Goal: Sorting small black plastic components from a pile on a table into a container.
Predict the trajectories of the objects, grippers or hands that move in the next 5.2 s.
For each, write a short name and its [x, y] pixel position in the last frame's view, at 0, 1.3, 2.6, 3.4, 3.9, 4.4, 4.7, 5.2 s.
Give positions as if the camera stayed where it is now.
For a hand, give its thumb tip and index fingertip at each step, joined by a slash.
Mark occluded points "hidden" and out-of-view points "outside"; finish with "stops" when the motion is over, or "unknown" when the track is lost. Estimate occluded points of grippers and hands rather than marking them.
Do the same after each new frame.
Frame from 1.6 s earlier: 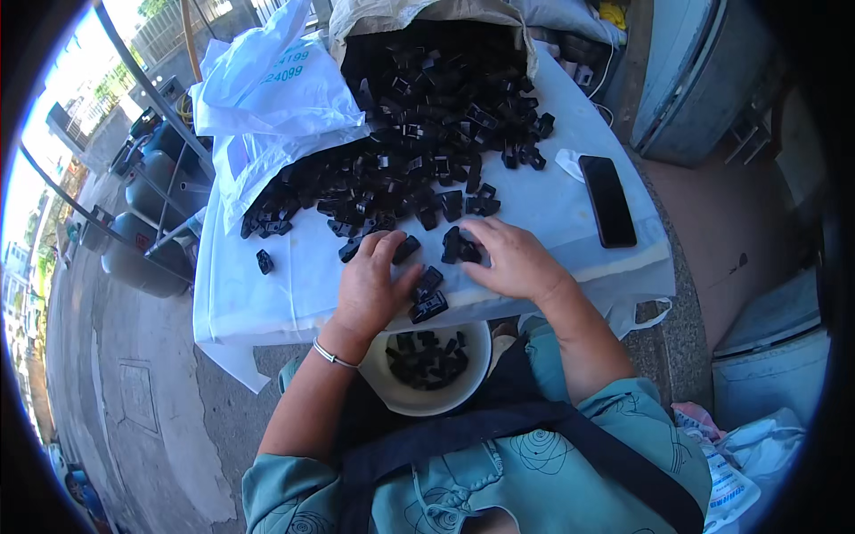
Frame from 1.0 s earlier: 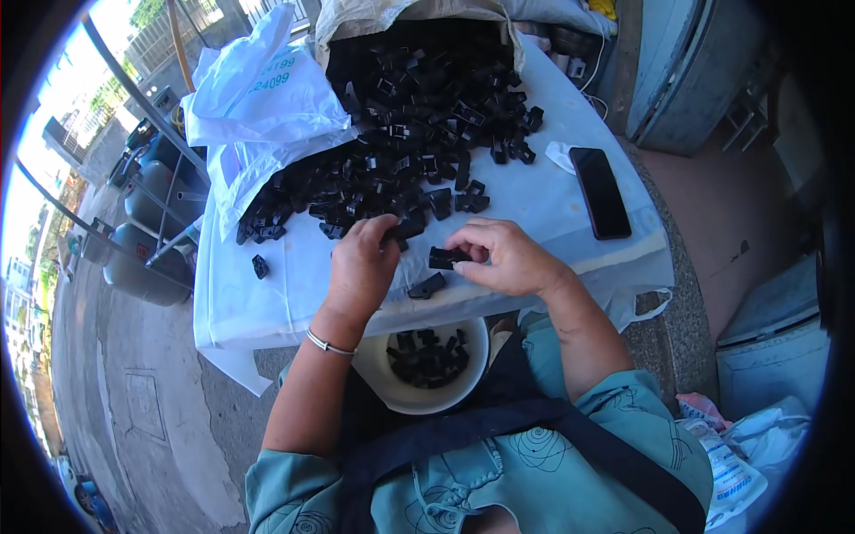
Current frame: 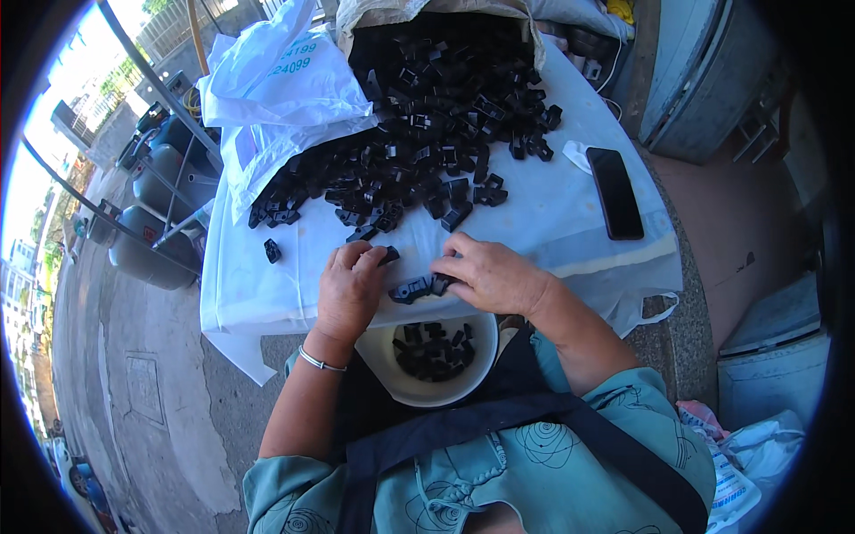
small black plastic component: [387, 255] [396, 277] [415, 302] hidden hidden hidden hidden hidden
small black plastic component: [362, 235] [362, 235] [374, 258] [390, 267] [414, 291] stops
small black plastic component: [457, 215] [457, 215] [438, 281] hidden hidden hidden hidden hidden
small black plastic component: hidden hidden [397, 219] [397, 219] [399, 226] [401, 234] [417, 249] [409, 252]
small black plastic component: hidden hidden hidden [446, 215] [441, 223] [459, 229] [428, 241] hidden
left hand: [381, 271]/[383, 248] [380, 277]/[369, 236] [376, 270]/[377, 250] [404, 274]/[401, 237] [397, 234]/[409, 222] [393, 240]/[386, 217] [405, 265]/[404, 229] [380, 232]/[377, 204]
right hand: [459, 285]/[439, 270] [412, 285]/[399, 273] [448, 286]/[427, 264] [420, 275]/[401, 261] [452, 238]/[437, 213] [469, 222]/[476, 209] [439, 248]/[426, 231] [424, 270]/[411, 251]

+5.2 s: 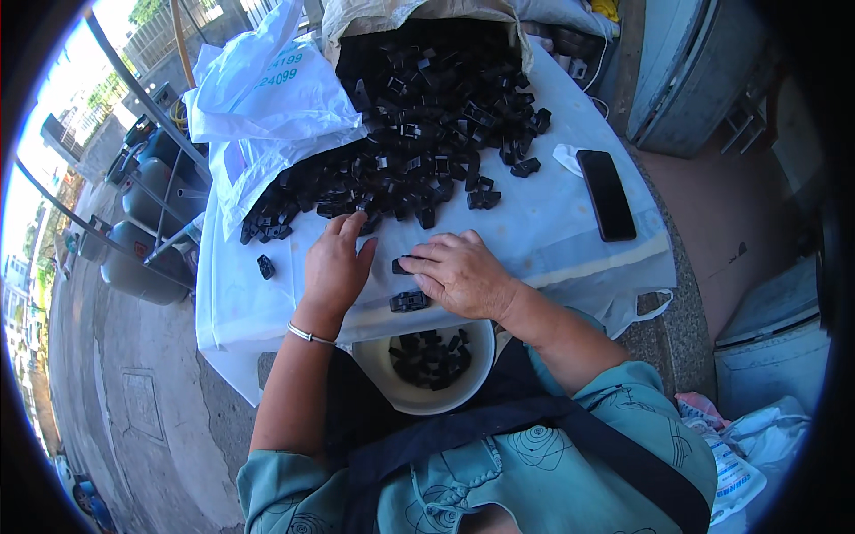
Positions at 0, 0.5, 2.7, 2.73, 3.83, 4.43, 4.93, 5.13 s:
small black plastic component: [403, 266] [430, 269] [430, 269] [430, 269] hidden hidden hidden hidden
small black plastic component: [370, 223] [390, 238] [415, 300] stops
small black plastic component: hidden hidden [399, 240] [399, 240] [391, 268] [422, 270] stops
small black plastic component: hidden hidden [443, 224] [443, 224] [416, 261] hidden hidden hidden
small black plastic component: hidden hidden [464, 232] [464, 232] [464, 232] [442, 214] [446, 236] [452, 236]
small black plastic component: hidden hidden hidden hidden hidden [374, 226] [383, 243] [398, 240]
left hand: [372, 243]/[368, 215] [388, 249]/[382, 223] [420, 241]/[418, 209] [412, 243]/[410, 211] [397, 283]/[388, 241] [371, 237]/[371, 211] [392, 256]/[387, 226] [398, 252]/[389, 221]
right hand: [418, 280]/[403, 262] [424, 222]/[419, 196] [500, 214]/[481, 196] [497, 219]/[477, 201] [418, 279]/[402, 263] [432, 257]/[420, 231] [449, 231]/[444, 218] [456, 235]/[445, 217]

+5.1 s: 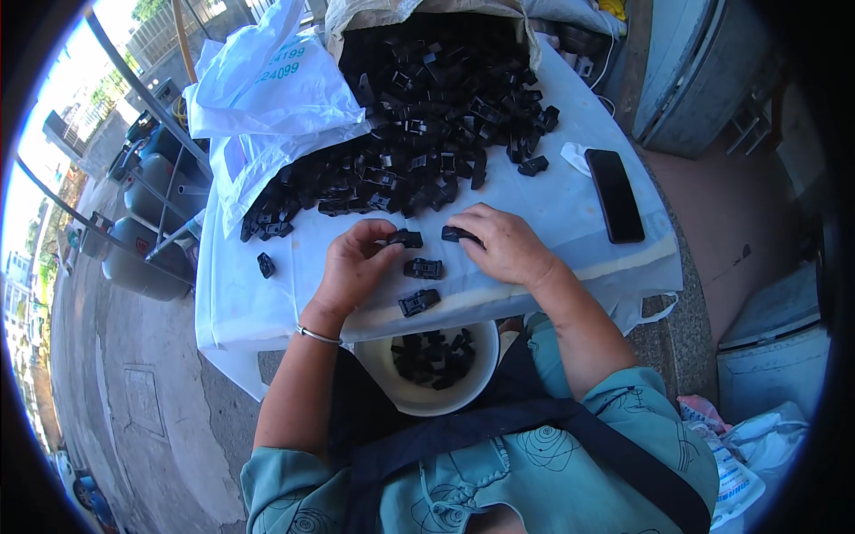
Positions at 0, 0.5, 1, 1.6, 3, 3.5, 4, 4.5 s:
small black plastic component: [402, 239] [403, 247] [406, 301] stops
small black plastic component: hidden hidden hidden hidden [392, 248] [393, 250] [420, 261] [420, 261]
small black plastic component: hidden hidden hidden [455, 214] [418, 235] hidden hidden hidden
small black plastic component: hidden hidden hidden hidden [388, 220] [388, 220] [392, 233] [402, 246]
small black plastic component: hidden hidden hidden hidden [447, 201] [447, 201] [450, 193] [435, 228]
left hand: [402, 251]/[392, 220] [405, 262]/[403, 230] [404, 225]/[403, 196] [409, 215]/[417, 195] [383, 262]/[382, 241] [388, 266]/[380, 225] [386, 239]/[384, 219] [396, 256]/[395, 233]
right hand: [461, 235]/[450, 216] [429, 257]/[411, 242] [442, 221]/[435, 197] [464, 213]/[467, 203] [426, 249]/[417, 221] [416, 261]/[399, 240] [447, 234]/[430, 210] [442, 224]/[450, 221]

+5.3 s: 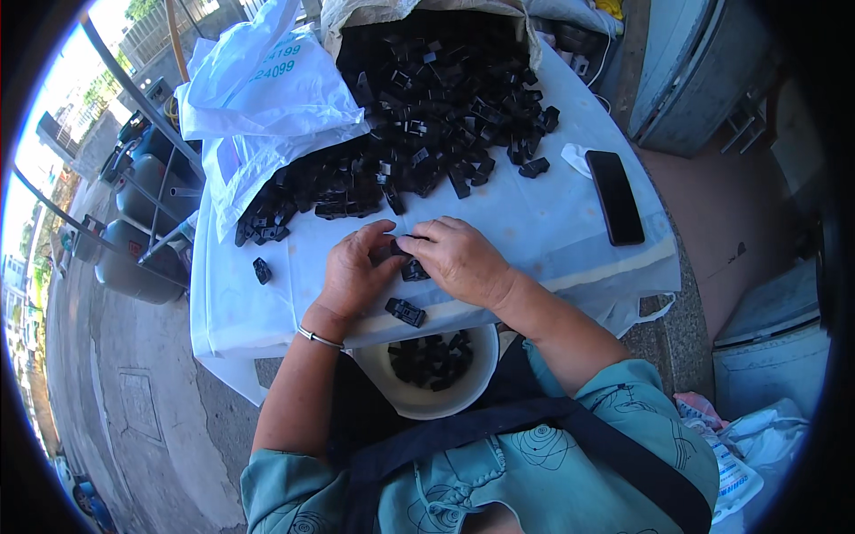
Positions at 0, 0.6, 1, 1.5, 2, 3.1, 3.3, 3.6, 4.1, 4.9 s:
small black plastic component: [391, 248] [425, 251] [425, 251] [425, 251] hidden hidden hidden hidden hidden hidden
small black plastic component: hidden [397, 219] [399, 230] [400, 236] [405, 255] [413, 297] stops
small black plastic component: [534, 168] [534, 168] [526, 159] [462, 198] hidden hidden hidden hidden hidden hidden
small black plastic component: hidden hidden hidden hidden hidden [400, 226] [403, 240] [407, 242] [414, 241] [420, 278]
small black plastic component: hidden hidden hidden hidden hidden hidden [417, 201] [417, 201] [417, 201] [381, 226]
left hand: [400, 262]/[392, 224] [388, 219]/[392, 208] [381, 232]/[383, 220] [401, 244]/[400, 226] [404, 269]/[398, 226] [394, 232]/[391, 203] [384, 250]/[384, 225] [401, 258]/[395, 221] [392, 253]/[388, 220] [370, 223]/[367, 218]
right hand: [419, 258]/[404, 240] [449, 202]/[450, 194] [528, 166]/[533, 147] [460, 214]/[457, 188] [429, 253]/[411, 234] [442, 224]/[434, 206] [452, 223]/[446, 204] [427, 245]/[412, 226] [422, 251]/[407, 238] [439, 221]/[445, 214]

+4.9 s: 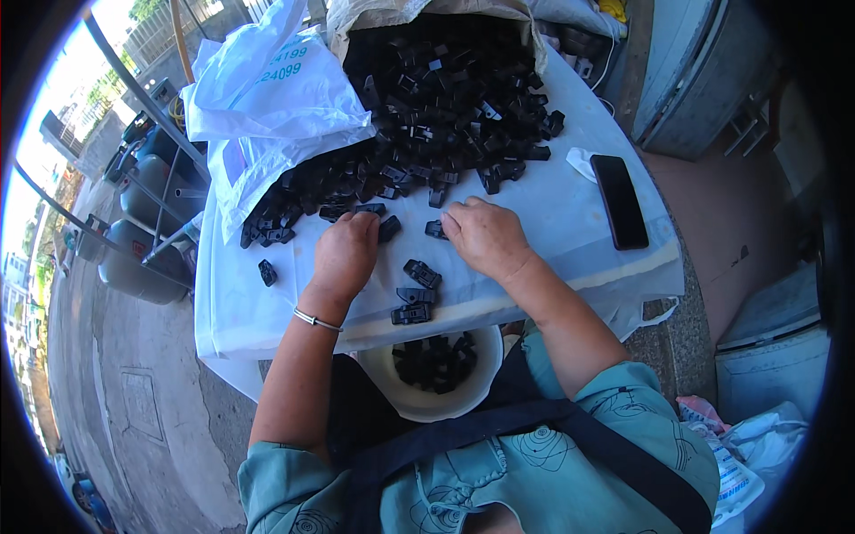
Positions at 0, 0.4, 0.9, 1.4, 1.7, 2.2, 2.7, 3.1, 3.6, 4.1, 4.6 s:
small black plastic component: [387, 228] [406, 242] [405, 250] [430, 247] [430, 247] hidden hidden hidden hidden hidden hidden
small black plastic component: [370, 210] [370, 210] [370, 210] [394, 231] [398, 236] [412, 238] [400, 259] [387, 264] [408, 292] stops
small black plastic component: hidden hidden hidden hidden hidden hidden [458, 208] [458, 208] [443, 212] [436, 241] hidden
small black plastic component: hidden hidden hidden hidden hidden [339, 210] [339, 210] [339, 210] [338, 212] [377, 242] [386, 260]
left hand: [375, 225]/[373, 220] [403, 256]/[393, 215] [372, 238]/[369, 202] [393, 241]/[394, 218] [381, 238]/[396, 219] [414, 259]/[408, 226] [397, 279]/[388, 229] [396, 278]/[387, 231] [344, 227]/[340, 202] [374, 233]/[375, 208] [399, 272]/[389, 226]
right hand: [444, 224]/[451, 217] [430, 244]/[417, 222] [421, 259]/[404, 246] [452, 226]/[431, 211] [463, 229]/[440, 214] [435, 238]/[424, 209] [414, 267]/[400, 245] [418, 276]/[397, 258] [445, 225]/[443, 209] [439, 248]/[430, 225] [412, 266]/[399, 254]

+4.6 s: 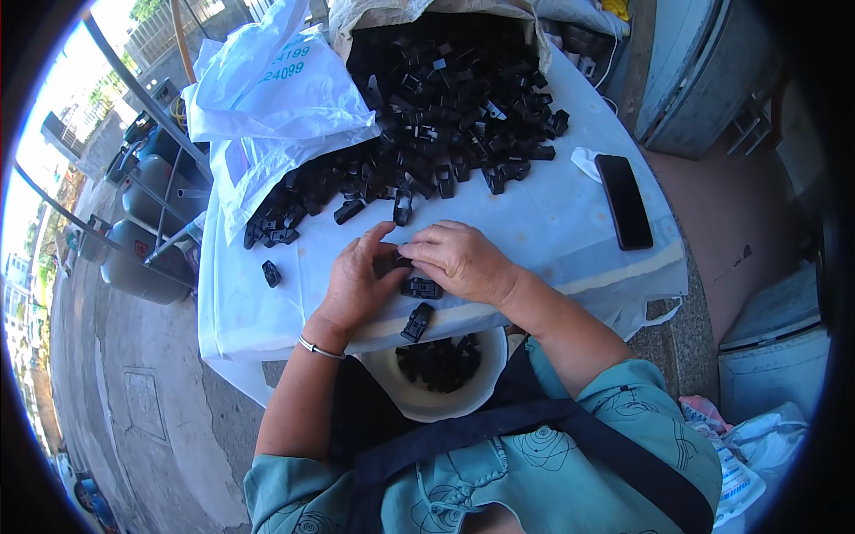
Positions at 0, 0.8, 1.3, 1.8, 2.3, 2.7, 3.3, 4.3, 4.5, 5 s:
small black plastic component: [391, 262] [402, 262] [413, 284] stops
small black plastic component: [349, 211] [351, 210] [376, 223] [388, 240] [392, 244] [382, 251] [406, 270] [406, 270] [406, 270] hidden
small black plastic component: [402, 207] [402, 207] [399, 215] [427, 231] [421, 226] hidden hidden hidden hidden hidden
small black plastic component: [271, 274] [271, 274] [271, 274] [271, 274] [271, 274] [271, 274] [267, 231] hidden hidden hidden
left hand: [403, 272]/[393, 227] [350, 213]/[342, 198] [371, 233]/[366, 207] [390, 245]/[389, 222] [385, 260]/[383, 219] [389, 265]/[384, 221] [289, 223]/[250, 204] [352, 260]/[338, 230] [371, 260]/[359, 228] [409, 247]/[404, 220]
right hand: [416, 267]/[403, 255] [419, 268]/[404, 255] [420, 223]/[404, 208] [433, 234]/[438, 229] [426, 235]/[417, 208] [409, 254]/[389, 242] [475, 190]/[470, 169] [434, 222]/[423, 192] [436, 213]/[424, 187] [457, 258]/[433, 244]

